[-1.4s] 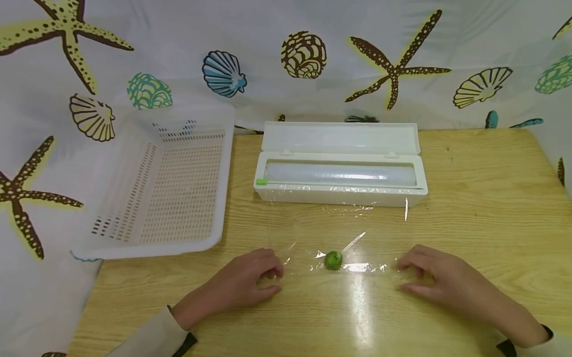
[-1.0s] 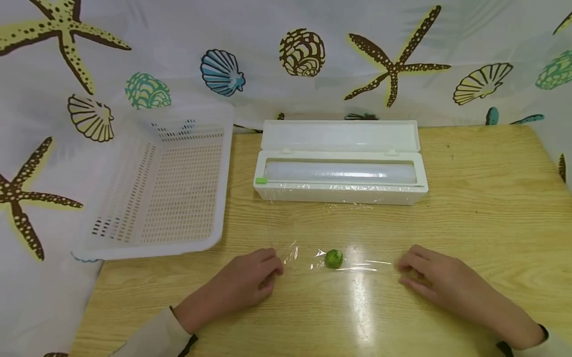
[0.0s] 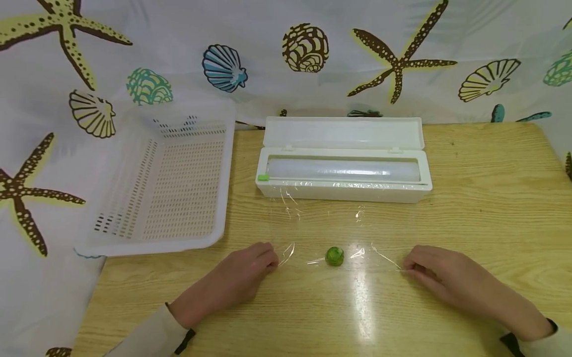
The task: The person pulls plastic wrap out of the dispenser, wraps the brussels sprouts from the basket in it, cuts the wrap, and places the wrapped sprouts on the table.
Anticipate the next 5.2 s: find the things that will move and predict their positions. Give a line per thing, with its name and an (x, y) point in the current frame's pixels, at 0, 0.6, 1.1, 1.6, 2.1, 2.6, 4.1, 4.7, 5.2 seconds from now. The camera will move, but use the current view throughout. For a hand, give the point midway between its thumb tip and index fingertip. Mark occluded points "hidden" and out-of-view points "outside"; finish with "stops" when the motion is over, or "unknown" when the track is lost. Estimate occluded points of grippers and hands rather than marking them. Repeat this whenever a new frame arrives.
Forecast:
green brussels sprout: (334, 256) (334, 256) (333, 251) (334, 251) (334, 255) (334, 255) (336, 243) (334, 238) (336, 232)
clear plastic wrap sheet: (341, 232) (341, 227) (340, 223) (340, 224) (340, 226) (342, 227) (340, 218) (339, 216) (340, 213)
left hand: (258, 259) (260, 252) (262, 245) (260, 243) (261, 243) (306, 249) (316, 239) (317, 235) (315, 225)
right hand: (379, 264) (377, 254) (375, 246) (375, 243) (374, 241) (327, 254) (317, 239) (318, 230) (318, 227)

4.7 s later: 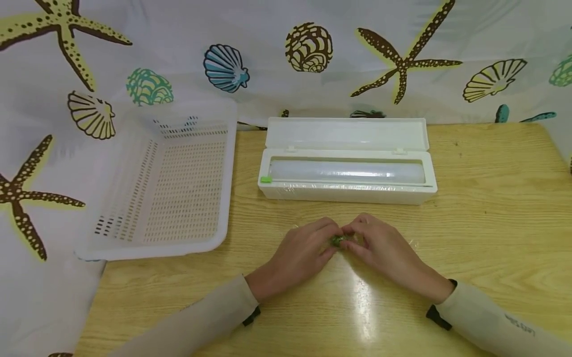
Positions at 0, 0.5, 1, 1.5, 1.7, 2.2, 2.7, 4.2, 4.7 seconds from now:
green brussels sprout: (337, 240) (340, 234) stops
clear plastic wrap sheet: (342, 218) (344, 214) (344, 214) (334, 219) (331, 221) (313, 227) stops
left hand: (320, 237) (318, 227) (316, 223) (261, 186) (262, 182) (266, 177) (266, 177) (260, 176) (261, 176)
right hand: (321, 232) (321, 229) (320, 226) (322, 222) (321, 222) (316, 215) (290, 186) (251, 182) (252, 184)

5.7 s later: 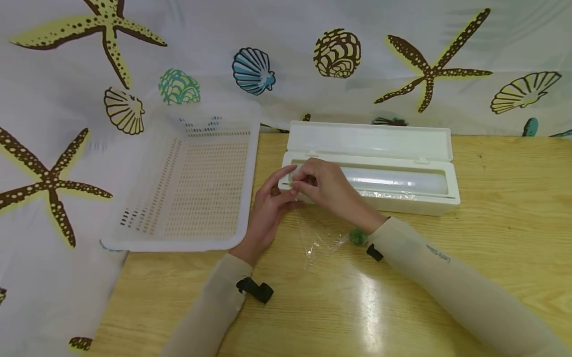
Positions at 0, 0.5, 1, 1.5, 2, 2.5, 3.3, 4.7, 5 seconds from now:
green slide cutter: hidden hidden (301, 183) (309, 184) (315, 185) (322, 185) (334, 187) (354, 187) (359, 187)
right hand: (280, 186) (284, 187) (288, 187) (293, 187) (298, 188) (305, 188) (317, 189) (335, 191) (339, 192)

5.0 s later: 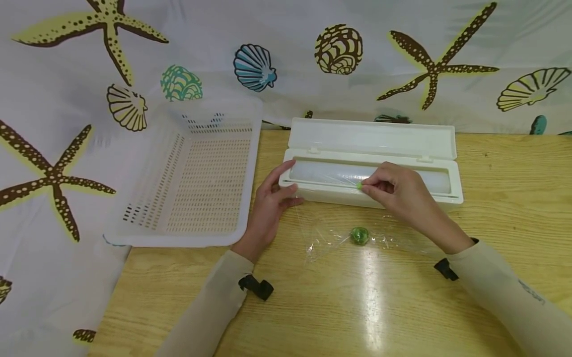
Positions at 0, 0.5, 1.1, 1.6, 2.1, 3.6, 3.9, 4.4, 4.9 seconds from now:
green slide cutter: (360, 185) (366, 187) (384, 188) (394, 190) (405, 190) (434, 192) (439, 192) (444, 193) (452, 194)
right hand: (340, 190) (346, 191) (361, 191) (370, 193) (381, 194) (410, 195) (414, 195) (419, 195) (426, 197)

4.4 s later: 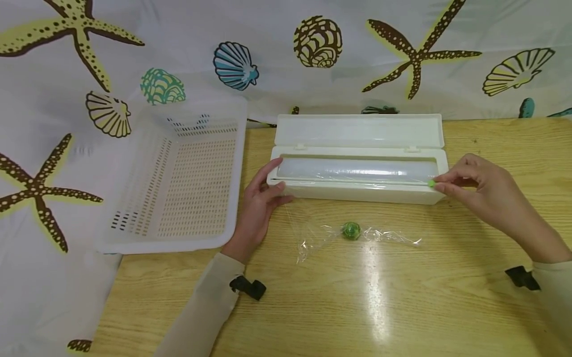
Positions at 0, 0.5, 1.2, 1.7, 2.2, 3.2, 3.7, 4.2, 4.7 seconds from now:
left hand: (269, 171) (268, 170) (262, 187) (313, 228) (328, 229) stops
right hand: (408, 187) (414, 188) (402, 195) (347, 226) (333, 228) stops

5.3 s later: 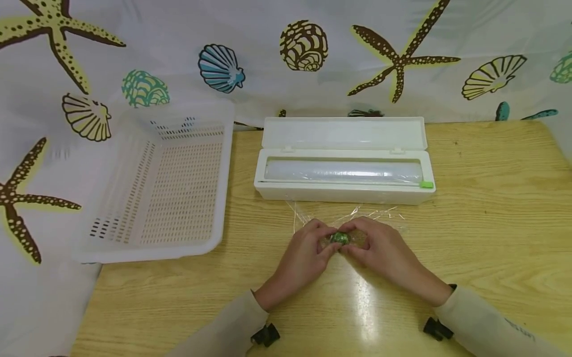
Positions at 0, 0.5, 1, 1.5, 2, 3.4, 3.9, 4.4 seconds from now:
clear plastic wrap sheet: (344, 225) (344, 227) (346, 229) (347, 231) (348, 229) (337, 239) stops

